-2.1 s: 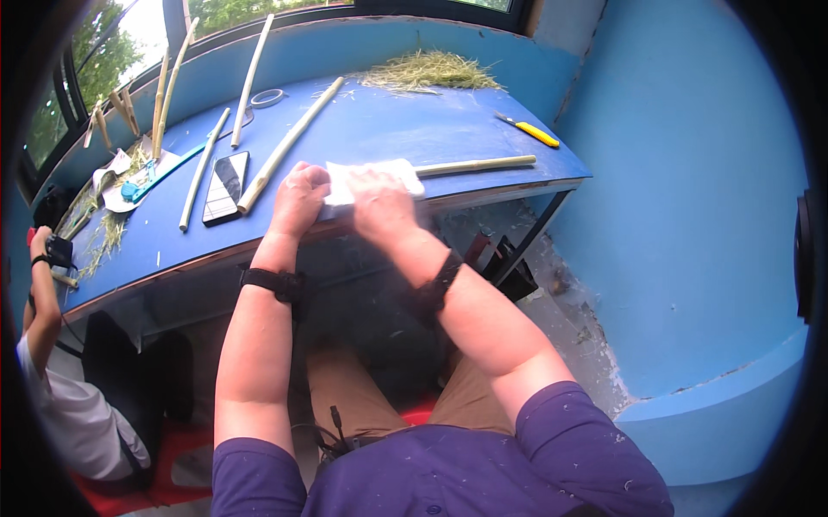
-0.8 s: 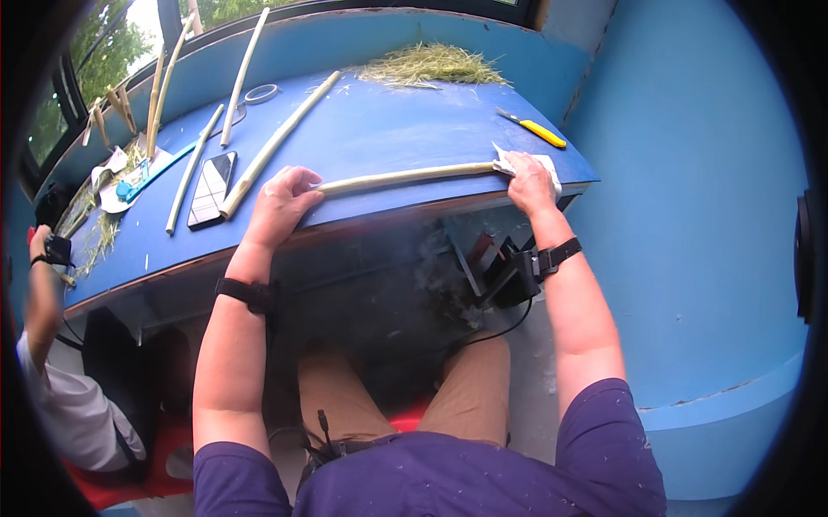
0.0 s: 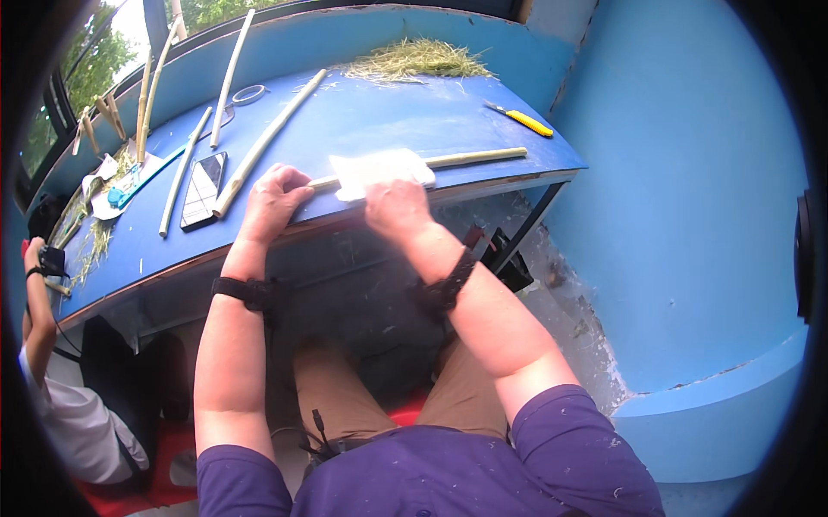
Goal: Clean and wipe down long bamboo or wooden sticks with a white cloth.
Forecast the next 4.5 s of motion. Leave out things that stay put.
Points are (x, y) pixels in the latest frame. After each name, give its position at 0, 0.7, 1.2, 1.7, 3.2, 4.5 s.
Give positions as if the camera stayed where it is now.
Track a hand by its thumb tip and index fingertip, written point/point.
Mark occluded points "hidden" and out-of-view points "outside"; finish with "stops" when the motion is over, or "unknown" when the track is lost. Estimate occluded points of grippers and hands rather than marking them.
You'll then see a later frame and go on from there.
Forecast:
pale green bamboo stick: (430, 162) (410, 165) (417, 165) (412, 164) stops
white cloth: (382, 171) (530, 157) (365, 173) (475, 156) (405, 170) (352, 181)
right hand: (375, 198)/(366, 182) (521, 159)/(509, 140) (353, 196)/(346, 174) (468, 172)/(460, 149) (398, 190)/(381, 163) (338, 203)/(322, 178)

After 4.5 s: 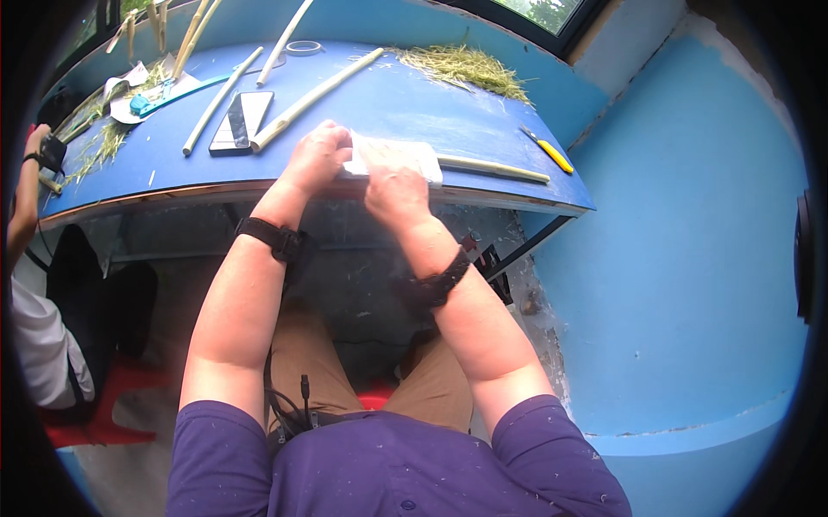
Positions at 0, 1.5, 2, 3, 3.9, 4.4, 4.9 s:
white cloth: (393, 158) (430, 154) (453, 158) (455, 157) (538, 172) (538, 178) (475, 161)
right hand: (374, 173)/(365, 146) (410, 170)/(405, 146) (439, 173)/(433, 148) (438, 169)/(430, 144) (528, 173)/(517, 156) (531, 180)/(518, 160) (461, 172)/(453, 147)

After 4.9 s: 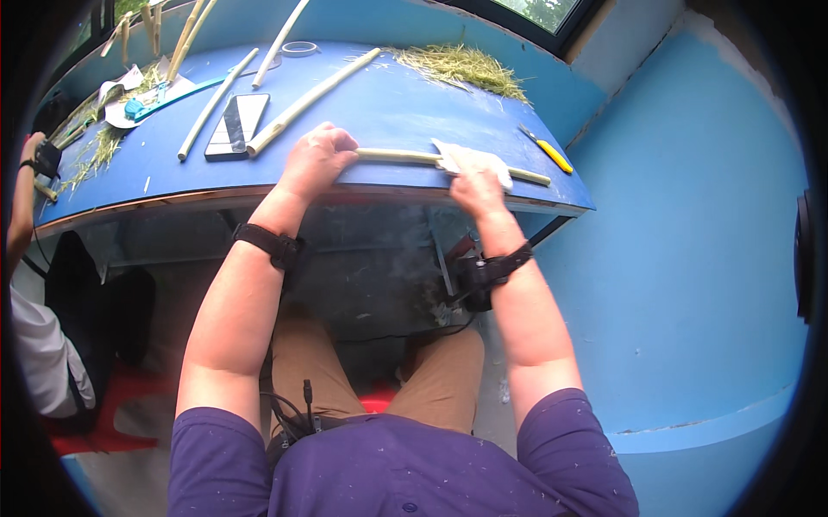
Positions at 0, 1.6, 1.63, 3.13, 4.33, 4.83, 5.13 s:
pale green bamboo stick: (437, 160) (448, 162) (463, 164) (447, 163) stops
white cloth: (474, 163) (429, 159) (414, 157) (511, 172) (539, 176) (529, 178) (434, 157)
right hand: (459, 174)/(451, 149) (410, 173)/(402, 146) (396, 172)/(388, 144) (493, 179)/(490, 157) (523, 177)/(514, 158) (513, 179)/(503, 157) (412, 173)/(404, 154)

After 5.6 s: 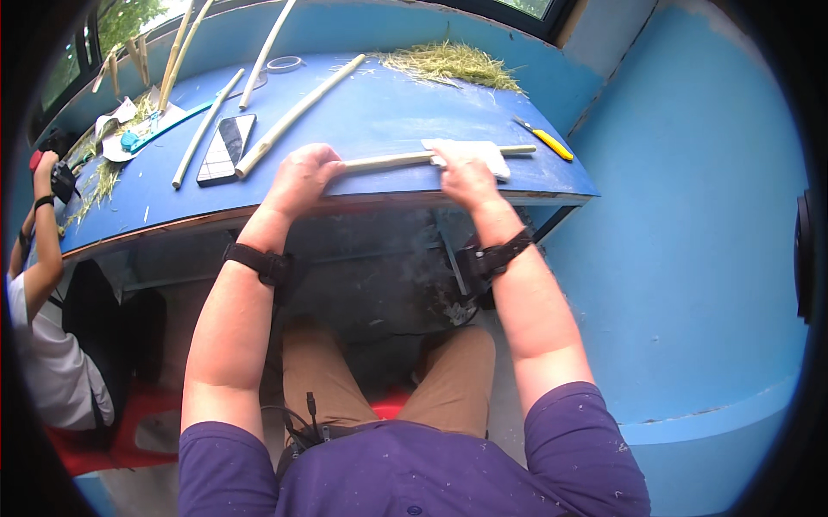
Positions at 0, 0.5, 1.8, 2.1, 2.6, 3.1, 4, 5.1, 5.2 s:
white cloth: (467, 156) (534, 162) (530, 168) (436, 160) (436, 158) (539, 163) (389, 162) (504, 160) (495, 159)
right hand: (450, 167)/(433, 147) (514, 157)/(505, 146) (509, 169)/(501, 149) (414, 174)/(410, 156) (414, 176)/(400, 154) (521, 162)/(511, 148) (357, 178)/(347, 161) (485, 164)/(467, 143) (477, 165)/(458, 143)

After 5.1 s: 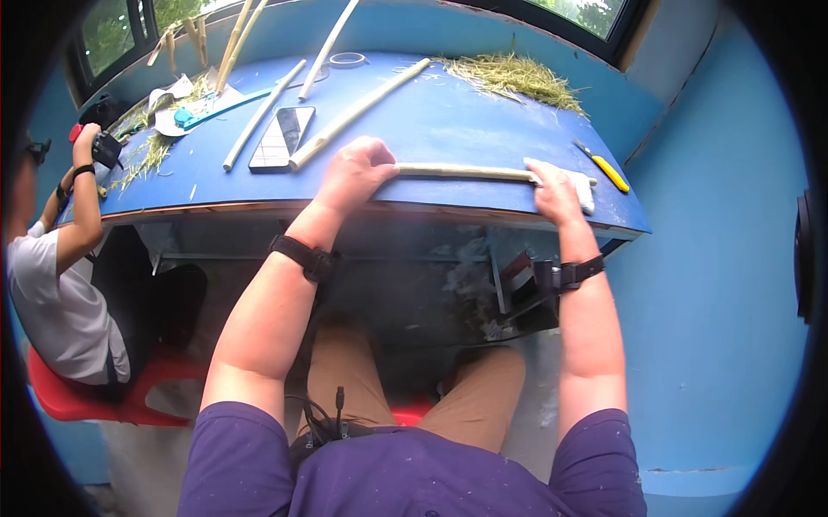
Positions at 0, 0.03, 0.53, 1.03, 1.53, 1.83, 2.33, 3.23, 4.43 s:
white cloth: (564, 184) (556, 182) (449, 172) (567, 181) (597, 193) (603, 201) (488, 175) (601, 197) (483, 175)
right hand: (545, 185)/(529, 162) (537, 185)/(520, 161) (419, 181)/(405, 158) (545, 180)/(532, 160) (578, 186)/(567, 169) (584, 198)/(573, 177) (459, 186)/(448, 161) (582, 191)/(573, 171) (449, 183)/(441, 169)

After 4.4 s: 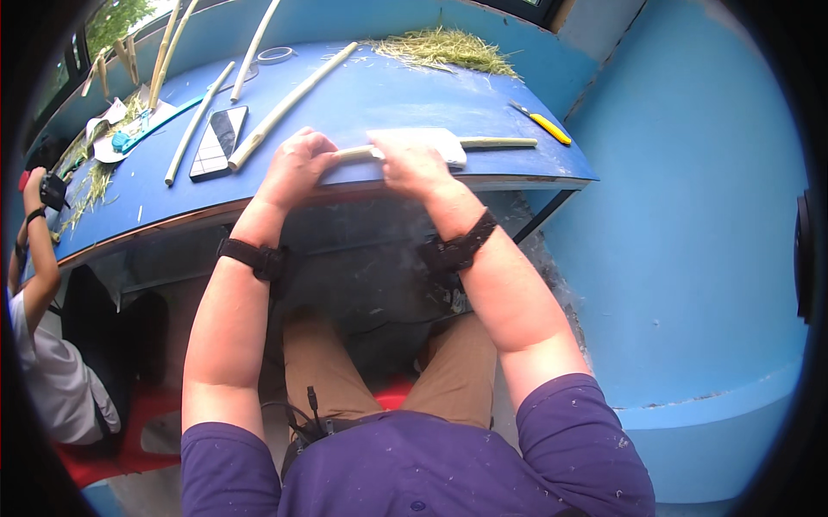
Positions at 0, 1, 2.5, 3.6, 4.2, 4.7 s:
pale green bamboo stick: (430, 146) (415, 117) (454, 229) (428, 253) (447, 263) (443, 259)
white cloth: (420, 146) (528, 143) (517, 132) hidden hidden hidden
left hand: (333, 157)/(330, 152) (326, 150)/(317, 146) (368, 258)/(349, 250) (348, 270)/(341, 253) (386, 272)/(372, 265) (340, 256)/(337, 230)
right hand: (388, 159)/(378, 147) (494, 143)/(497, 113) (501, 192)/(497, 215) (475, 241)/(464, 242) (484, 256)/(474, 257) (497, 258)/(487, 258)

